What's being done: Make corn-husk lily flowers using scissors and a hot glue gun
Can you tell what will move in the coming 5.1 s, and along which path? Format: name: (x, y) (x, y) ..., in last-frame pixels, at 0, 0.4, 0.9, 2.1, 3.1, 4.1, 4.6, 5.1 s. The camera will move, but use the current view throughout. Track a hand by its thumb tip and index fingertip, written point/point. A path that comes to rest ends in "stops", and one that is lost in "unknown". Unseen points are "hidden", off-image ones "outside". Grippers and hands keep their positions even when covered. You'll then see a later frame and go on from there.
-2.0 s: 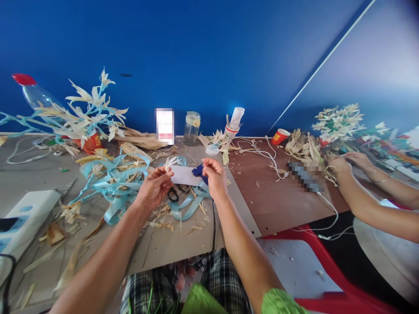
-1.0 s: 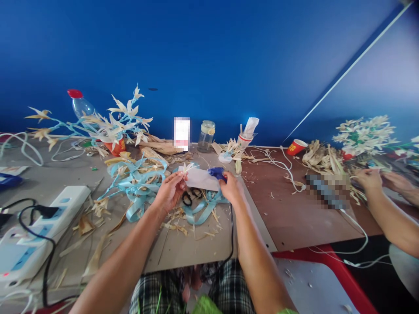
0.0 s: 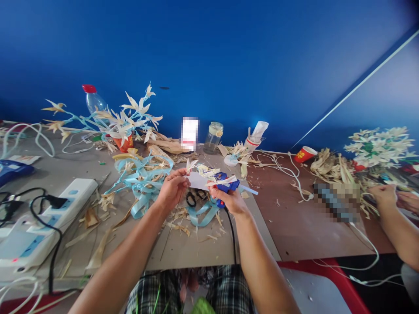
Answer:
blue hot glue gun: (227, 187) (219, 187) (213, 187) (214, 189) (225, 178) (228, 175) (219, 180) (234, 180)
left hand: (188, 180)/(189, 173) (189, 179)/(189, 173) (191, 178)/(190, 173) (188, 176)/(188, 171) (183, 171)/(186, 170) (183, 171)/(186, 171) (188, 176)/(185, 177) (198, 180)/(194, 178)
right hand: (212, 190)/(210, 190) (206, 192)/(206, 195) (202, 192)/(201, 187) (201, 193)/(202, 191) (215, 179)/(216, 181) (222, 180)/(227, 180) (218, 184)/(225, 176) (208, 182)/(206, 181)

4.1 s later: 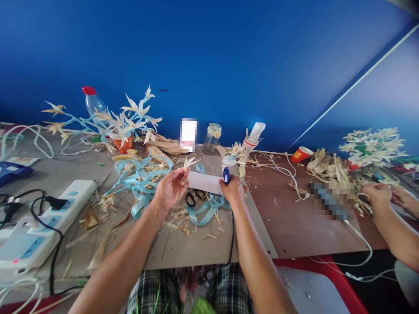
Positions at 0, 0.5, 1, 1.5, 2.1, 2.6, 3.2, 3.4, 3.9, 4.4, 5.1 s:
blue hot glue gun: (227, 175) (218, 180) (233, 180) stops
corn-husk lily on a wire stem: (189, 164) (189, 168) (196, 172) (202, 183) (201, 183) (197, 174) (200, 182) (200, 181) (198, 172) (194, 171) (194, 170)
left hand: (183, 172)/(186, 171) (188, 176)/(185, 177) (198, 180)/(194, 178) (203, 184)/(198, 182) (201, 183)/(197, 182) (199, 182)/(194, 181) (202, 185)/(198, 183) (201, 185)/(198, 183) (195, 182)/(195, 179) (193, 178)/(191, 180) (195, 180)/(192, 180)
right hand: (221, 180)/(226, 180) (217, 184)/(224, 176) (207, 182)/(205, 181) (205, 182)/(205, 186) (204, 182)/(203, 184) (209, 184)/(209, 187) (204, 185)/(204, 187) (206, 185)/(206, 188) (212, 183)/(212, 187) (206, 183)/(203, 181) (216, 181)/(214, 172)

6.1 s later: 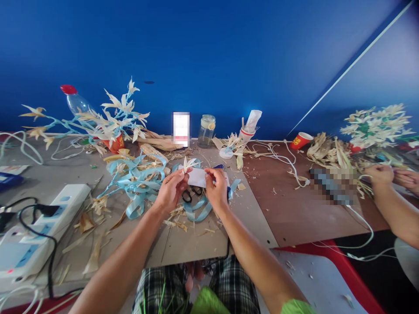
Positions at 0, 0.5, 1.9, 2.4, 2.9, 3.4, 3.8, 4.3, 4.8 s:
corn-husk lily on a wire stem: (187, 166) (178, 159) (170, 158) (174, 158) (163, 156) stops
large corn husk sheet: hidden hidden hidden hidden (192, 183) (184, 179) (189, 184) (162, 227) (200, 163)
left hand: (186, 173)/(191, 172) (179, 170)/(179, 169) (173, 170)/(170, 169) (175, 171)/(171, 170) (166, 166)/(164, 167) stops
right hand: (208, 175)/(204, 172) (208, 173)/(206, 176) (185, 192)/(183, 190) (183, 193)/(183, 192) (192, 181)/(192, 184) (189, 183)/(189, 186) (206, 172)/(197, 179) (172, 219)/(164, 196) (215, 169)/(215, 163)

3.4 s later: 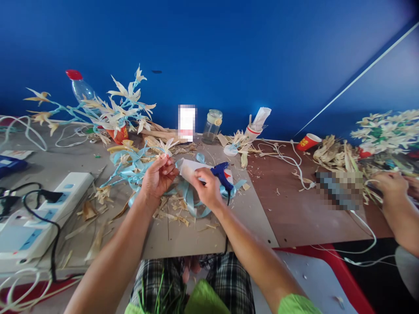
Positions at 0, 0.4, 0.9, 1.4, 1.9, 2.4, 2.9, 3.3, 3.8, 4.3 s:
corn-husk lily on a wire stem: (167, 147) (168, 148) (165, 149) (165, 148) (158, 148) (159, 148) (162, 149) (161, 148) (158, 148) (162, 148)
large corn husk sheet: (189, 174) (195, 179) (166, 220) (206, 158) (215, 181) stops
small pale corn husk piece: hidden hidden hidden hidden hidden hidden (186, 166) (185, 160) (183, 152) (203, 156)
left hand: (169, 158)/(166, 160) (172, 160)/(168, 161) (169, 159)/(166, 161) (169, 159)/(166, 160) (165, 155)/(163, 161) (163, 155)/(164, 162) (164, 155)/(165, 162) (163, 155)/(164, 161) (161, 154)/(163, 161) (166, 157)/(166, 163)
right hand: (192, 178)/(192, 181) (211, 168)/(201, 174) (174, 213)/(167, 189) (220, 166)/(219, 159) (183, 167)/(181, 168) (179, 165)/(178, 165) (186, 158)/(187, 163) (174, 173)/(176, 168) (190, 150)/(190, 151) (204, 155)/(204, 152)

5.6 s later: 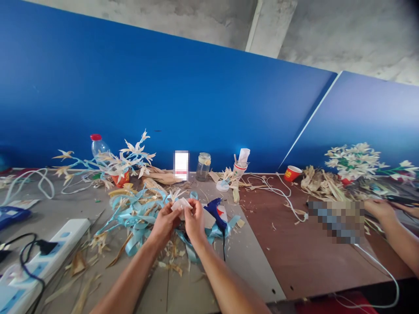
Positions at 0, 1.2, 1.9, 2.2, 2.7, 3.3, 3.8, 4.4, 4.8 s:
corn-husk lily on a wire stem: (174, 197) (174, 198) (177, 198) (177, 200) (172, 196) (178, 199) (182, 200) (170, 196) (177, 198)
left hand: (183, 208)/(179, 205) (180, 208)/(176, 208) (183, 210)/(178, 210) (183, 211)/(179, 210) (178, 207)/(173, 206) (184, 210)/(180, 211) (187, 213)/(186, 210) (177, 204)/(174, 208) (182, 207)/(179, 212)
right hand: (186, 208)/(186, 201) (185, 206)/(184, 205) (184, 206)/(182, 207) (184, 207)/(185, 210) (192, 200)/(193, 199) (186, 205)/(185, 209) (191, 201)/(189, 206) (203, 196)/(200, 205) (185, 205)/(184, 206)

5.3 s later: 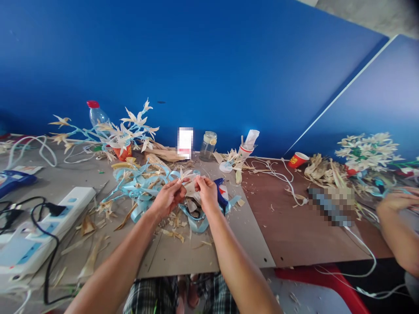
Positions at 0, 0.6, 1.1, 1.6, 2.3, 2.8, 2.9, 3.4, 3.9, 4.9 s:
left hand: (182, 180)/(188, 181) (185, 184)/(182, 186) (185, 182)/(188, 186) (185, 185)/(184, 188) (190, 187)/(187, 188) (192, 189)/(188, 185) (193, 190)/(190, 187) (186, 186)/(187, 188) (189, 188)/(187, 187) (191, 187)/(188, 189)

